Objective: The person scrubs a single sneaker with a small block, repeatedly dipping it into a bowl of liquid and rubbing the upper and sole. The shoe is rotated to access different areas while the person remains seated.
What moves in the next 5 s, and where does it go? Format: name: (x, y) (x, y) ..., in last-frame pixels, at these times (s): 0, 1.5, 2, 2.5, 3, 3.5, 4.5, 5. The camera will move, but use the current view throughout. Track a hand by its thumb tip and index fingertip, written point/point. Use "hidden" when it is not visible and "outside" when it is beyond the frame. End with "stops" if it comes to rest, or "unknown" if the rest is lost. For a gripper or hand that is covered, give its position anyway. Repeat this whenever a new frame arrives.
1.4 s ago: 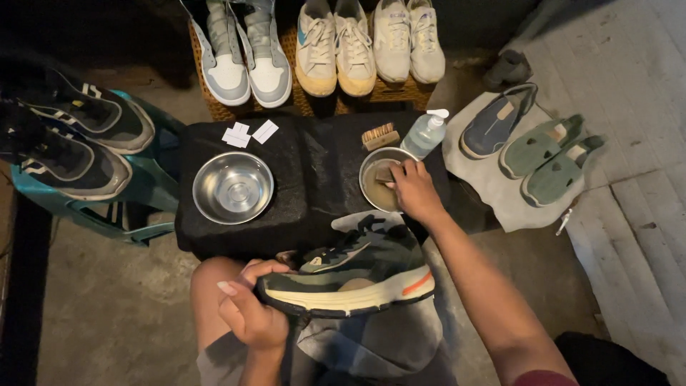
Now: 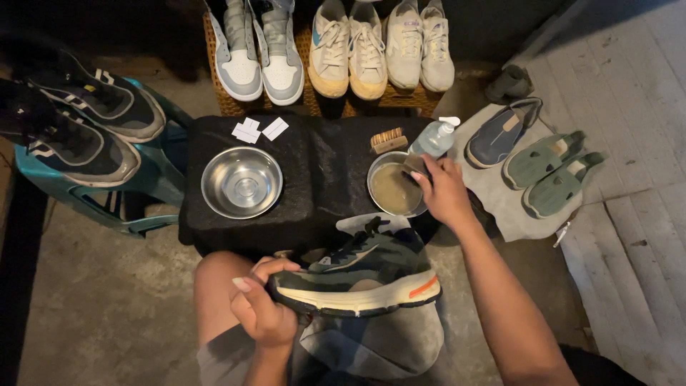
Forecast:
green and black sneaker with cream sole: (359, 274) (359, 275) (360, 294) (368, 360) (366, 383) outside (421, 385) (449, 370)
dark block brush with black bristles: (414, 172) (410, 180) (430, 231) (423, 342) outside outside (476, 366) (509, 361)
left hand: (240, 279)/(296, 270) (268, 281)/(300, 272) (254, 279)/(301, 274) (303, 334)/(334, 318) (336, 357)/(315, 317) (371, 372)/(346, 356) (376, 335)/(360, 311) (406, 314)/(393, 276)
right hand: (416, 175)/(423, 155) (418, 174)/(419, 165) (448, 205)/(419, 215) (425, 368)/(424, 316) outside/(364, 370) outside outside/(492, 349) (490, 361)/(499, 330)

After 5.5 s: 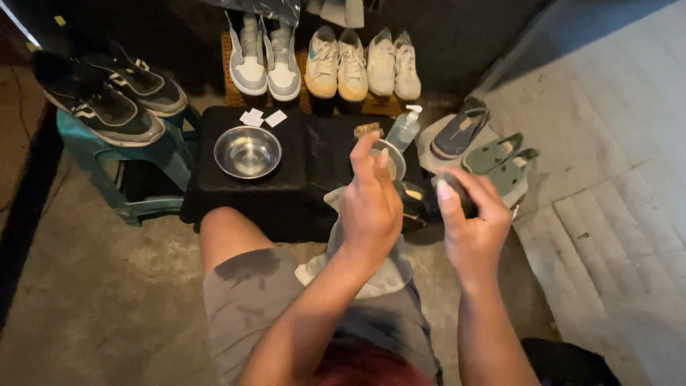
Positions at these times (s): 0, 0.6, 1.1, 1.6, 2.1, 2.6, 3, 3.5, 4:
green and black sneaker with cream sole: (415, 204) (420, 203) (422, 208) (424, 209) (414, 206) (401, 204) (404, 202) (409, 209) (413, 205)
dark block brush with black bristles: (454, 194) (450, 194) (458, 197) (465, 206) (462, 204) (453, 205) (439, 195) (435, 196) (436, 186)
left hand: (382, 161)/(377, 135) (402, 165)/(397, 189) (399, 163)/(395, 194) (398, 161)/(400, 191) (386, 155)/(394, 183) (367, 151)/(379, 177) (375, 151)/(384, 186) (385, 157)/(390, 190) (395, 162)/(396, 192)
right hand: (439, 185)/(442, 169) (439, 180)/(439, 175) (453, 187)/(451, 184) (453, 197)/(456, 185) (451, 193)/(455, 181) (442, 197)/(441, 184) (424, 183)/(424, 164) (427, 183)/(420, 170) (426, 170)/(424, 156)

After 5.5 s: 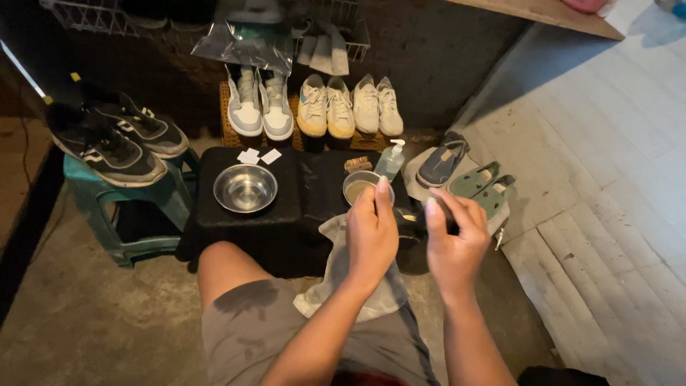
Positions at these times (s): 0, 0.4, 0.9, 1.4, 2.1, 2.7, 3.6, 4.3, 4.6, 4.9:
green and black sneaker with cream sole: (408, 225) (397, 218) (387, 219) (382, 221) (365, 233) (333, 236) (351, 237) (346, 234) (341, 239) (349, 234)
dark block brush with black bristles: (445, 212) (438, 208) (422, 206) (416, 204) (408, 226) (348, 252) (330, 254) (336, 251) (366, 258) (335, 256)
left hand: (383, 182)/(385, 214) (373, 173)/(373, 204) (362, 174)/(358, 206) (357, 176)/(353, 209) (328, 193)/(334, 225) (274, 204)/(294, 224) (284, 202)/(303, 224) (274, 201)/(290, 219) stops
right hand: (431, 204)/(434, 192) (428, 198)/(428, 187) (406, 195)/(410, 184) (404, 191)/(406, 181) (403, 220)/(399, 206) (325, 272)/(340, 237) (305, 271)/(324, 235) (313, 266)/(329, 235) (347, 273)/(364, 244) (308, 270)/(325, 240)

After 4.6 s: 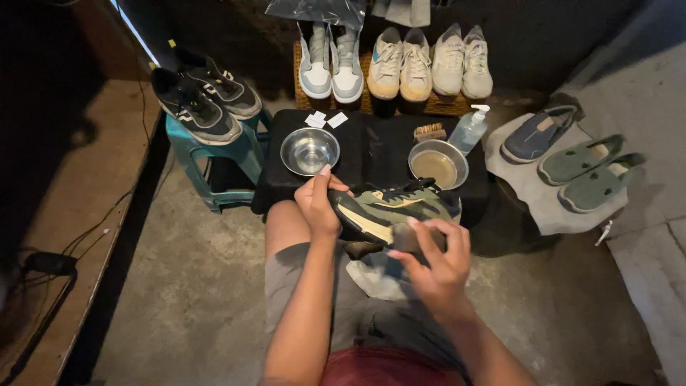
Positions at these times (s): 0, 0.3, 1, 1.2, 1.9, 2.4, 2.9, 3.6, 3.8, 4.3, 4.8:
green and black sneaker with cream sole: (394, 212) (402, 208) (399, 212) (408, 207) (415, 204) (415, 206) (407, 214) (396, 214) stops
dark block brush with black bristles: (416, 237) (380, 231) (407, 245) (397, 233) (405, 232) (409, 236) (416, 251) (422, 247) (463, 237) (475, 239) (469, 236)
left hand: (326, 169)/(344, 190) (329, 167)/(345, 189) (320, 166)/(357, 192) (336, 166)/(374, 195) (350, 167)/(385, 198) (345, 166)/(379, 197) (330, 164)/(362, 194) (314, 167)/(345, 194) (315, 168)/(346, 194) (310, 173)/(341, 198) (310, 173)/(339, 198)
right hand: (393, 250)/(414, 222) (352, 242)/(371, 214) (379, 257)/(397, 228) (367, 242)/(385, 214) (375, 238)/(394, 214) (379, 247)/(401, 218) (389, 267)/(418, 227) (410, 246)/(423, 230) (453, 234)/(466, 229) (466, 236)/(479, 230) (460, 234)/(473, 227)

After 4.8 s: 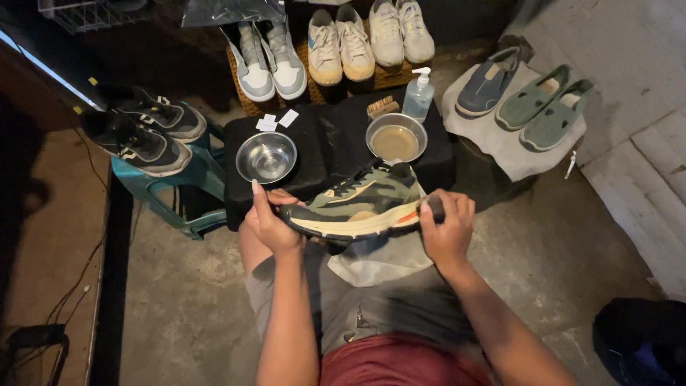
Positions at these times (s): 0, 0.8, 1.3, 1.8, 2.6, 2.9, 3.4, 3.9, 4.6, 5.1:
green and black sneaker with cream sole: (357, 206) (354, 202) (357, 202) (362, 201) (362, 198) (359, 192) (361, 194) (365, 193) (360, 193) (357, 195)
dark block brush with black bristles: (433, 207) (403, 209) (395, 213) (400, 210) (430, 204) (417, 196) (423, 193) (427, 194) (422, 196) (422, 199)
left hand: (254, 187)/(292, 204) (260, 183)/(298, 199) (335, 203)/(325, 181) (340, 200)/(343, 182) (315, 185)/(314, 166) (326, 182)/(324, 154) (342, 165)/(325, 152) (345, 159)/(329, 156) (332, 167)/(315, 161) (317, 174)/(300, 162)
right hand: (424, 207)/(435, 197) (391, 209)/(400, 198) (382, 212)/(386, 190) (391, 205)/(392, 187) (421, 201)/(423, 188) (407, 194)/(415, 181) (415, 189)/(421, 175) (422, 191)/(420, 177) (415, 196)/(419, 184) (408, 198)/(418, 187)

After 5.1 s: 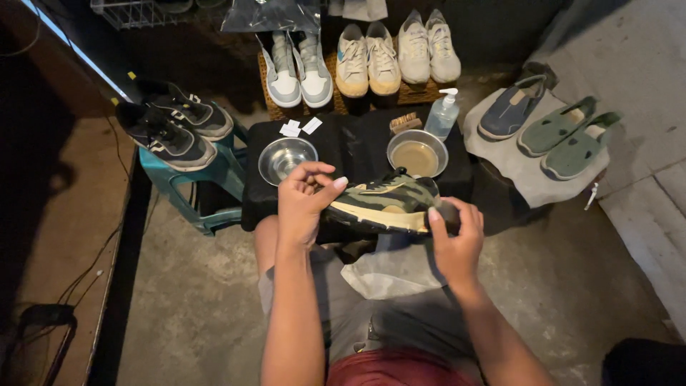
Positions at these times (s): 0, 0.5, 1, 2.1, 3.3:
dark block brush with black bristles: (446, 216) (441, 218) (442, 222) (392, 224) (426, 232)
left hand: (346, 181)/(330, 168) (262, 181)/(328, 167) (264, 182)/(334, 166) (315, 164)/(334, 183) (290, 166)/(314, 185)
right hand: (432, 213)/(442, 203) (429, 217)/(438, 206) (431, 220)/(438, 208) (365, 235)/(385, 199) (412, 241)/(428, 210)

